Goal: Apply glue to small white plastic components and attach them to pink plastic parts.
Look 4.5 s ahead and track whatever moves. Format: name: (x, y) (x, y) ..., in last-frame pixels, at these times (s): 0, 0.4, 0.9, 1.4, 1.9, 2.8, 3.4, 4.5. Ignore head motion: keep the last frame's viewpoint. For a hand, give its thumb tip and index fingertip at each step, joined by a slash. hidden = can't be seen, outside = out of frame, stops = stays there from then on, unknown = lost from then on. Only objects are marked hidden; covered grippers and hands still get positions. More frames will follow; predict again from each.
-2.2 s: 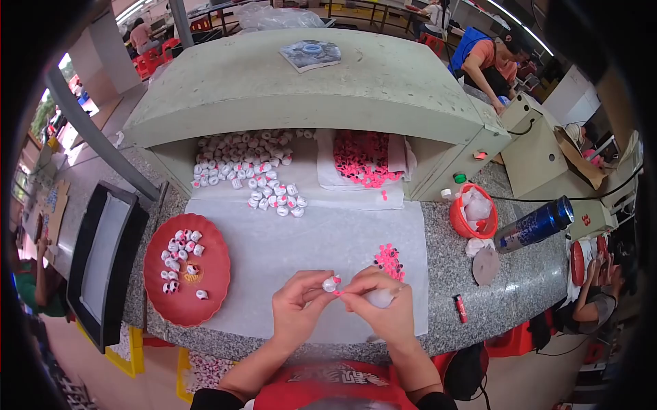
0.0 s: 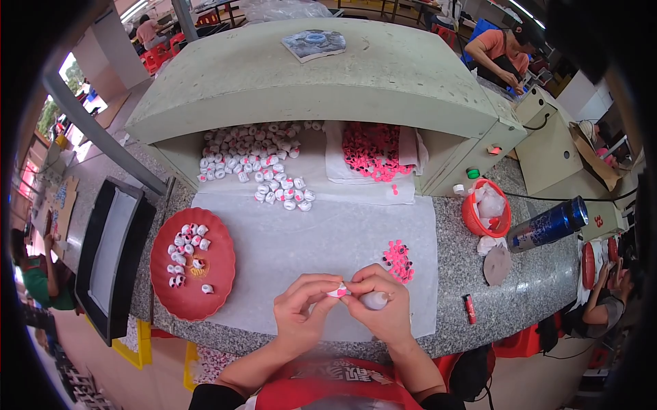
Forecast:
small translucent glue bottle: (375, 299) (371, 295) (369, 289) (375, 294) (371, 301) (385, 317) (412, 325) (363, 359)
white plastic toy head: (336, 291) (334, 287) (333, 284) (339, 290) (335, 297) (214, 270) stops
grey-brown sandpaper disc: (497, 265) (497, 265) (497, 265) (497, 265) (497, 265) (497, 265) (430, 303) (485, 261)
left hand: (335, 296)/(337, 285) (333, 292)/(336, 278) (329, 291)/(334, 273) (330, 295)/(331, 275) (328, 308)/(328, 290) (387, 294)/(397, 290) (427, 307)/(429, 315) (376, 336)/(384, 343)
right hand: (345, 298)/(347, 287) (343, 293)/(346, 284) (341, 291)/(346, 283) (343, 298)/(345, 282) (337, 305)/(337, 293) (444, 294)/(453, 276) (441, 304)/(440, 296) (464, 308)/(469, 299)

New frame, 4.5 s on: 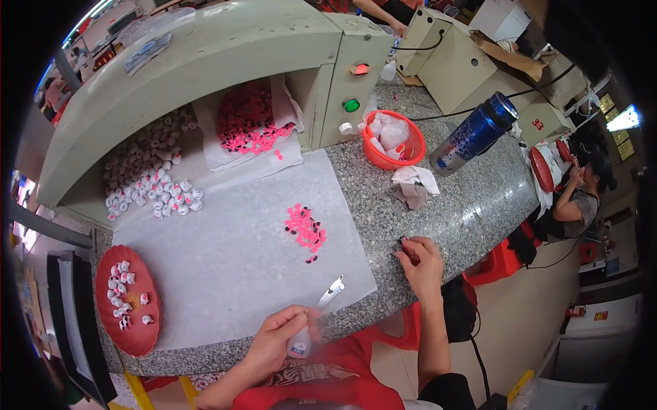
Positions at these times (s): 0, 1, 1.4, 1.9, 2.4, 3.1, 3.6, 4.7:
small translucent glue bottle: (300, 341) (324, 373) (327, 372) (328, 371) (329, 371) (326, 369) (325, 372) (322, 221)
thin dark metal blade: (401, 243) (317, 344) (313, 342) (309, 342) (307, 339) (306, 339) (308, 338) hidden
left hand: (302, 313)/(318, 318) (316, 347)/(326, 346) (317, 347)/(326, 346) (316, 346)/(324, 345) (317, 347)/(325, 345) (319, 346)/(325, 344) (320, 347)/(324, 348) outside
right hand: (405, 252)/(407, 241) (346, 346)/(331, 340) (345, 346)/(330, 337) (341, 344)/(326, 338) (338, 344)/(325, 338) (337, 342)/(323, 336) (341, 336)/(327, 331) (313, 229)/(321, 207)

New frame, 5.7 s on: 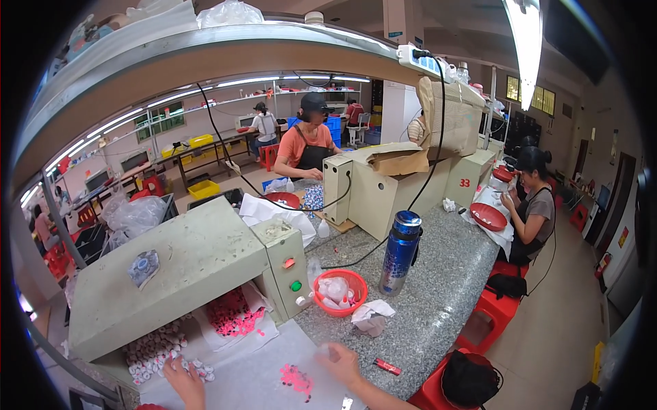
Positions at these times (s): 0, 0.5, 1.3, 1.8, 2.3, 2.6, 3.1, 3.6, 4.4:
left hand: (190, 368)/(181, 361) (167, 330)/(157, 325) (160, 326)/(151, 322) (163, 315)/(155, 310) (165, 291)/(157, 287) (173, 280)/(166, 276) (194, 258)/(187, 254) (170, 355)/(165, 355) (279, 388)/(276, 379)
right hand: (316, 356)/(324, 345) (312, 365)/(319, 354) stops

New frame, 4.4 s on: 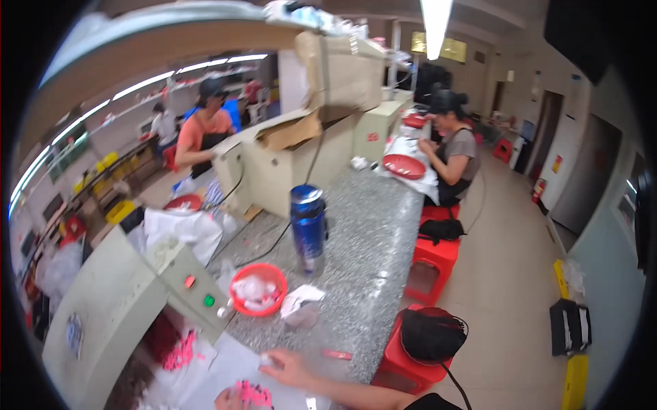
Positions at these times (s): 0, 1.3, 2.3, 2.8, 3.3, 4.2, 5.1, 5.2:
small translucent glue bottle: (268, 361) (255, 398) outside stops
left hand: (242, 402)/(234, 393) outside outside/(211, 409) stops
right hand: (262, 370)/(263, 355) (251, 407)/(248, 392) outside stops

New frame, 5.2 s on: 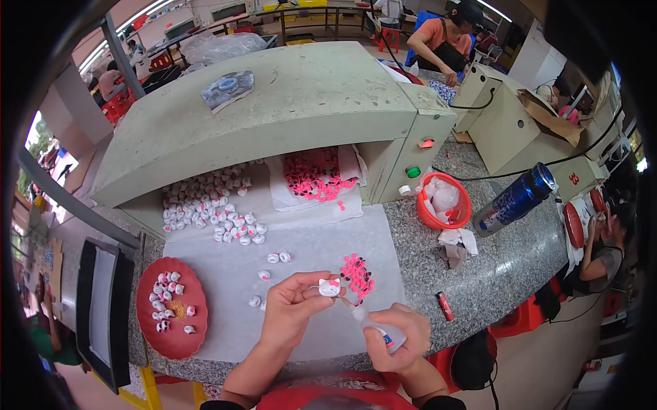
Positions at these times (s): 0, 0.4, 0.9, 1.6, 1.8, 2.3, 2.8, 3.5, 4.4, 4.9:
small translucent glue bottle: (385, 332) (386, 332) (381, 303) (375, 308) (382, 301) (378, 311) (378, 309) (377, 306) (372, 306) (375, 298)
white plastic toy head: (328, 287) (328, 287) (316, 277) (336, 290) (343, 293) (343, 293) (342, 297) (344, 298) (348, 292) (341, 298)
left hand: (329, 301)/(326, 275) (327, 300)/(323, 274) (317, 293)/(312, 270) (335, 305)/(336, 284) (339, 308)/(343, 289) (338, 310)/(338, 286) (338, 312)/(337, 289) (339, 311)/(342, 293) (336, 296)/(338, 280) (342, 309)/(342, 291)
right hand: (367, 324)/(376, 313) (368, 325)/(377, 314) (373, 302)/(374, 296) (349, 309)/(352, 301) (354, 307)/(359, 301) (350, 307)/(356, 300) (349, 308)/(353, 299) stops

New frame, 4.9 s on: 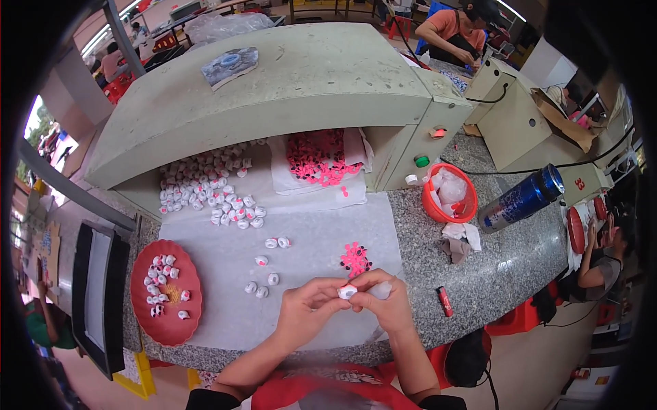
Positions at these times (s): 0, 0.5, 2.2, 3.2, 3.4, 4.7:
small translucent glue bottle: (380, 291) (354, 283) hidden (384, 326) (377, 313) (354, 268)
white plastic toy head: (347, 292) (170, 270) (178, 267) stops
white plastic toy head: (262, 260) (262, 260) (328, 280) (327, 280) (328, 281) hidden
left hand: (344, 301)/(345, 282) (199, 279)/(191, 266) (331, 287)/(323, 270) (329, 292)/(321, 268) (328, 294)/(323, 270) unknown
right hand: (352, 298)/(355, 287) (329, 288)/(333, 276) unknown

